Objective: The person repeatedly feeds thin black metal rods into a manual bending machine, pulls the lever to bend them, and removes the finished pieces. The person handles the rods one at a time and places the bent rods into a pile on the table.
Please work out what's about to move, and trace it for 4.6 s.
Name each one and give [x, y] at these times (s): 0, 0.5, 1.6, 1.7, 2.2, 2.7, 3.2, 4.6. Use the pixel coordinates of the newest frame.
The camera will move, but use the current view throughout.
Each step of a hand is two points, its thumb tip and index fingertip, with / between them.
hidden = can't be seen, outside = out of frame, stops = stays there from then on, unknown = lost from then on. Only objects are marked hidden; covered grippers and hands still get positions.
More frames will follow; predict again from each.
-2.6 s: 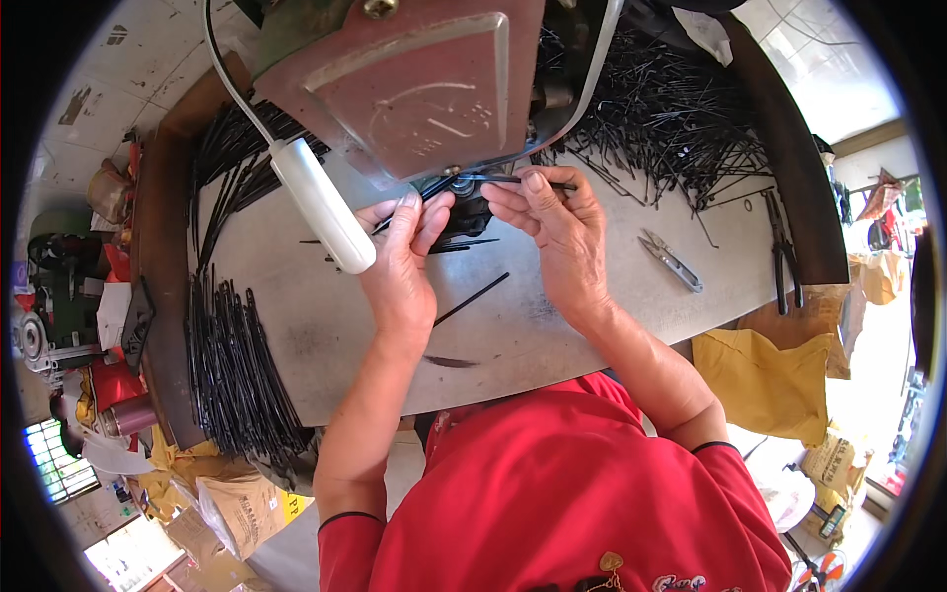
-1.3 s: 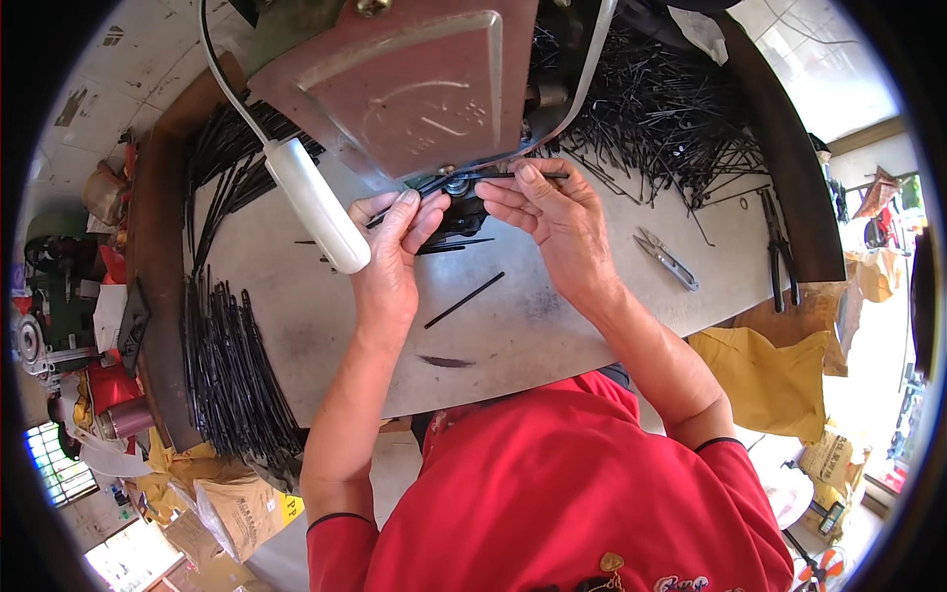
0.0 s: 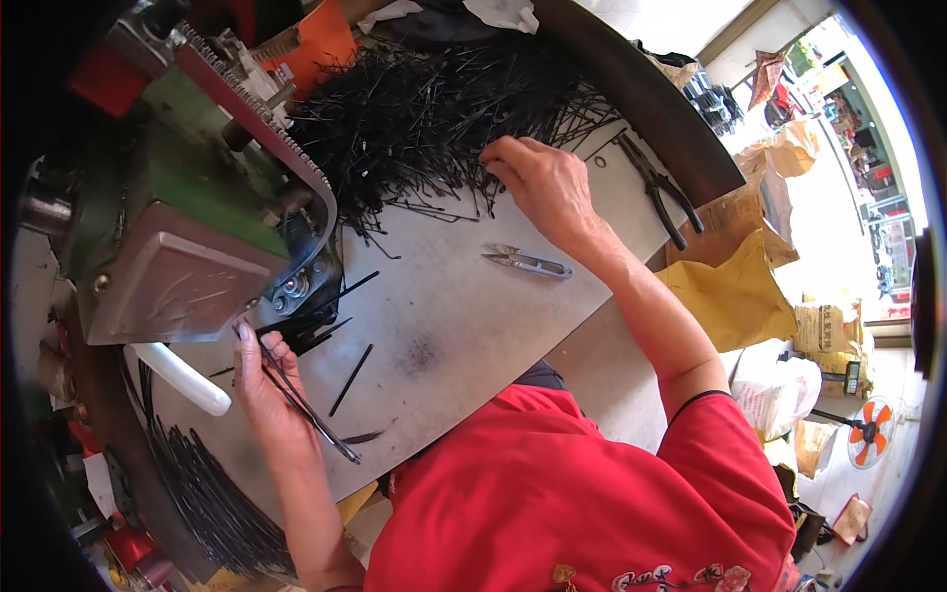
hinged black metal rib: [303, 406] [318, 395] [321, 374] [322, 373] [323, 372] [324, 376] [336, 385] [329, 372]
thin black wire rod: hidden [488, 157] [388, 358] [388, 357] [384, 353] [403, 341] [387, 352] [398, 339]
left hand: [240, 328]/[250, 314] [266, 335]/[270, 326] [293, 293]/[293, 285] [294, 292]/[294, 284] [294, 289]/[293, 283] [295, 291]/[295, 293] [295, 317]/[299, 308] [292, 287]/[294, 286]
right hand: [504, 173]/[497, 161] [497, 182]/[469, 170] [315, 283]/[321, 294] [314, 282]/[320, 293] [312, 282]/[311, 292] [305, 281]/[314, 290] [326, 299]/[328, 302] [310, 282]/[313, 288]

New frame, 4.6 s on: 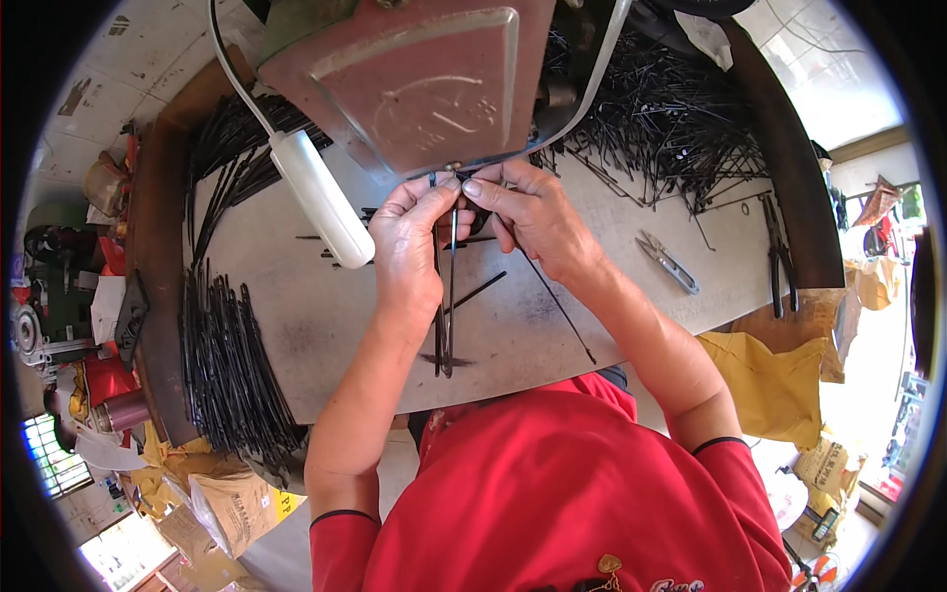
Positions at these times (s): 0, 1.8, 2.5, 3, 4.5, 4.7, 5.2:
hinged black metal rib: [448, 281] [492, 282] [475, 283] [447, 311] hidden hidden hidden
thin black wire rod: [539, 278] [536, 283] [523, 291] [493, 323] hidden hidden hidden
short black metal rod: [475, 292] [475, 292] [475, 292] [475, 292] [413, 266] [418, 234] [433, 223]
small thin wire hook: hidden hidden hidden hidden [560, 199] [518, 263] [486, 221]
left hand: [451, 182]/[450, 182] [465, 191]/[450, 198] [459, 191]/[441, 197] [431, 218]/[410, 218] [411, 254]/[411, 231] [418, 207]/[418, 193] [443, 198]/[441, 181]
right hand: [476, 185]/[471, 194] [487, 197]/[474, 211] [480, 199]/[469, 213] [460, 235]/[453, 250] [577, 219]/[577, 218] [545, 254]/[541, 252] [497, 232]/[498, 217]

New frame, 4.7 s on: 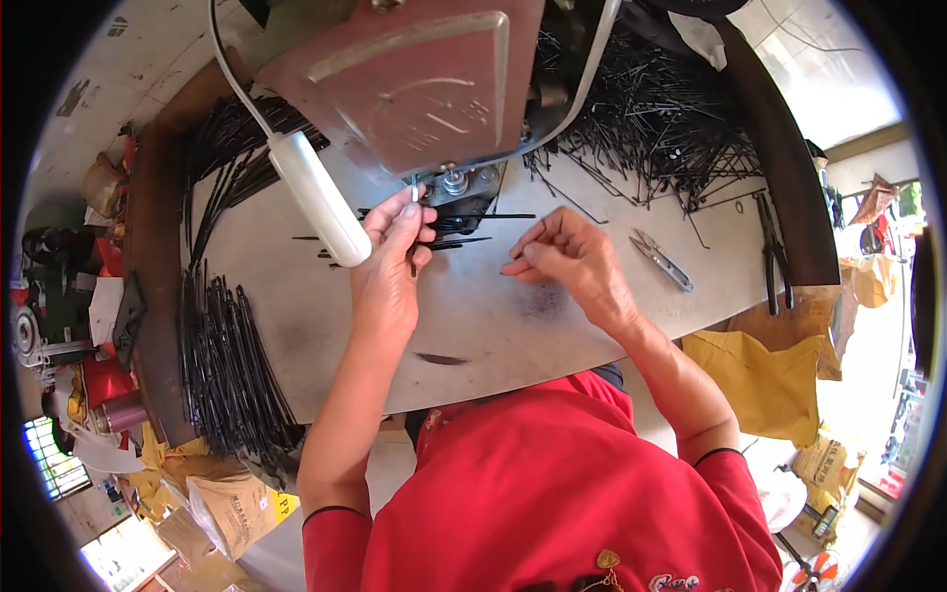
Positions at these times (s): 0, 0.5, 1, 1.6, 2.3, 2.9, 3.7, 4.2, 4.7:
short black metal rod: [413, 234] [428, 223] stops
small thin wire hook: [512, 262] [480, 221] [466, 202] [465, 208] [466, 204] stops
left hand: [413, 207]/[413, 193] [437, 198]/[435, 182] [439, 196]/[439, 182] stops
right hand: [539, 253]/[535, 251] [491, 231]/[491, 216] [484, 214]/[483, 196] [481, 223]/[481, 206] [484, 222]/[483, 200] [481, 218]/[479, 201] stops

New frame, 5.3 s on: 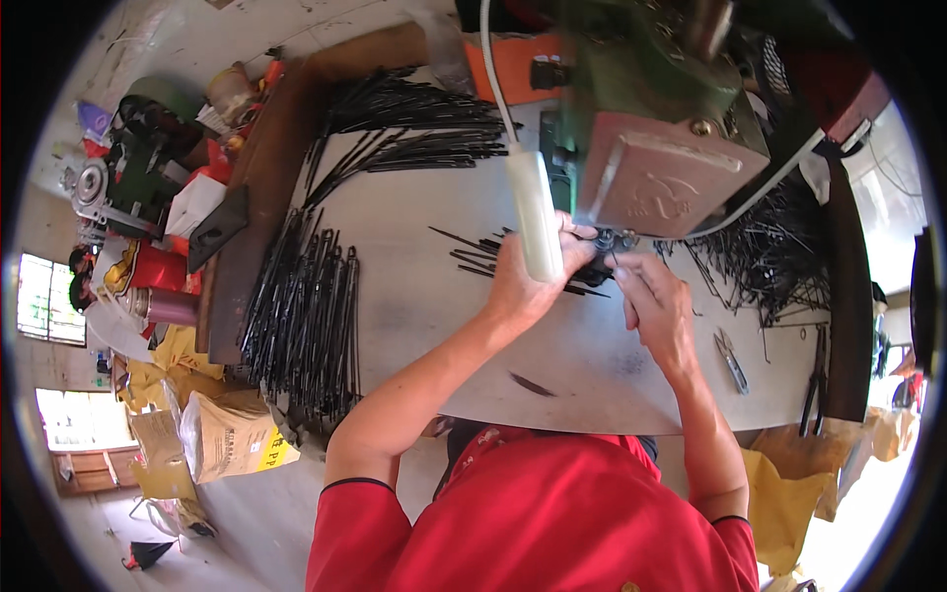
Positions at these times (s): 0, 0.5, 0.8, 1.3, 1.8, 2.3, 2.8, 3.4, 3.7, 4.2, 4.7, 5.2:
short black metal rod: [595, 262] [644, 306] [622, 391] [646, 333] [614, 285] [617, 286] [612, 282] [624, 283] [593, 274] [627, 244] [637, 242] hidden
small thin wire hook: [613, 259] [659, 294] [597, 369] hidden hidden hidden hidden hidden hidden hidden hidden hidden
hinged black metal rib: hidden hidden [427, 183] [501, 174] [554, 308] [555, 307] [547, 317] [564, 322] [573, 323] [578, 235] [580, 230] [595, 230]
left hand: [590, 249]/[587, 237] [547, 265]/[560, 244] [445, 199]/[453, 183] [495, 198]/[496, 184] [577, 252]/[574, 230] [583, 254]/[581, 233] [592, 247]/[588, 234] [591, 271]/[582, 254] [583, 318]/[582, 284] [538, 227]/[530, 222] [558, 228]/[546, 224] [550, 224]/[535, 213]
right hand: [620, 277]/[613, 271] [656, 308]/[655, 304] [618, 382]/[616, 376] [640, 320]/[627, 316] [616, 269]/[602, 260] [619, 270]/[607, 260] [610, 266]/[604, 267] [614, 261]/[606, 265] [595, 275]/[591, 264] [655, 243]/[640, 243] [669, 249]/[652, 244] [677, 225]/[656, 225]

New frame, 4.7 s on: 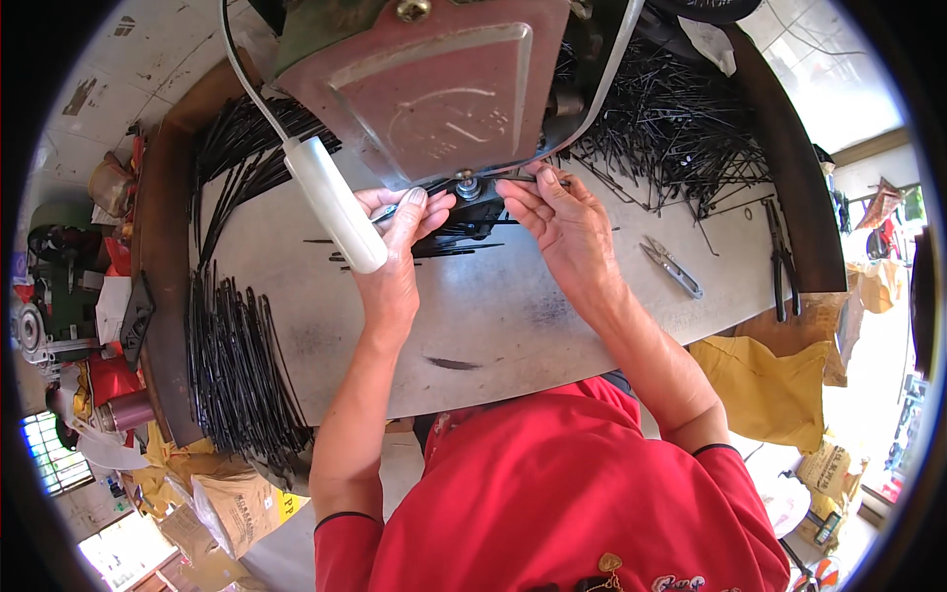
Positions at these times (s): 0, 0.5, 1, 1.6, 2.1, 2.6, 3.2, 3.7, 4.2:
hinged black metal rib: [441, 188] [459, 181] [406, 189] [423, 306] [445, 286] [443, 286] [442, 284] [448, 288] [490, 297]
thin black wire rod: hidden hidden hidden [671, 204] [527, 298] [526, 298] [528, 296] [543, 284] [541, 293]
left hand: [415, 195]/[403, 196] [409, 193]/[393, 187] [349, 199]/[366, 190] [397, 216]/[403, 208] [454, 199]/[450, 191] [458, 197]/[454, 189] [460, 194]/[455, 188] [461, 193]/[456, 190] [476, 215]/[462, 217]
right hand: [551, 171]/[532, 172] [551, 142]/[529, 150] [582, 195]/[576, 192] [699, 188]/[690, 172] [491, 210]/[492, 216] [488, 194]/[482, 205] [483, 195]/[475, 202] [481, 189]/[477, 198] [501, 218]/[488, 223]

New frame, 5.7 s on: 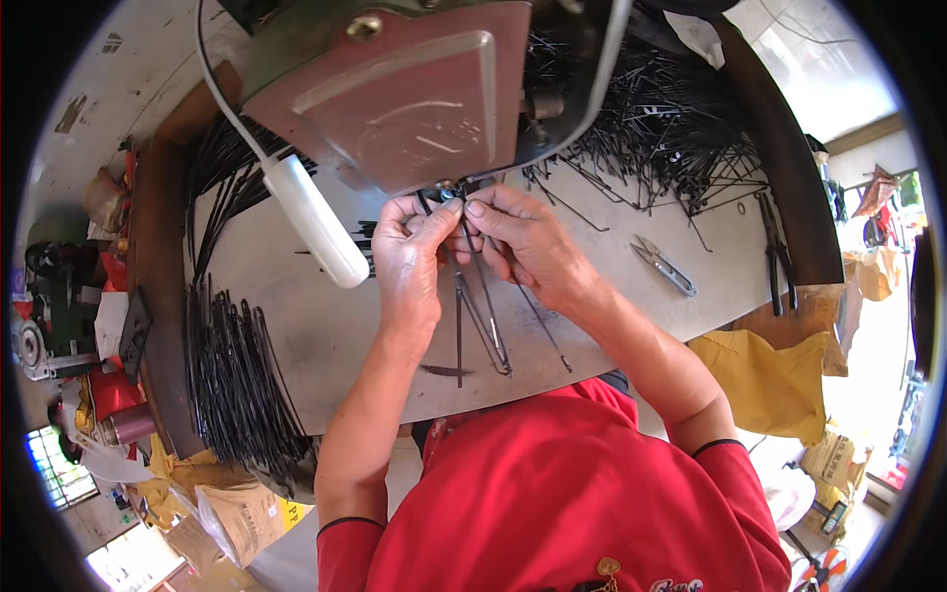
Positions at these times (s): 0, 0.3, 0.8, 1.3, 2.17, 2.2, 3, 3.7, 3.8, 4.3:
hinged black metal rib: [482, 290] [399, 323] hidden hidden hidden hidden hidden hidden hidden hidden
left hand: [454, 201]/[433, 207] [385, 239]/[369, 234] [367, 294]/[365, 281] [455, 450]/[457, 441] [507, 452]/[529, 428] [509, 451]/[533, 426] [504, 427]/[498, 421] [496, 430]/[499, 424] [494, 438]/[496, 427] [421, 406]/[427, 392]
right hand: [477, 205]/[464, 219] [477, 239]/[471, 237] [609, 221]/[610, 215] [587, 411]/[583, 400] [563, 393]/[569, 383] [563, 390]/[568, 380] [584, 376]/[593, 369] [584, 354]/[583, 350] [580, 362]/[580, 357] [630, 392]/[624, 384]

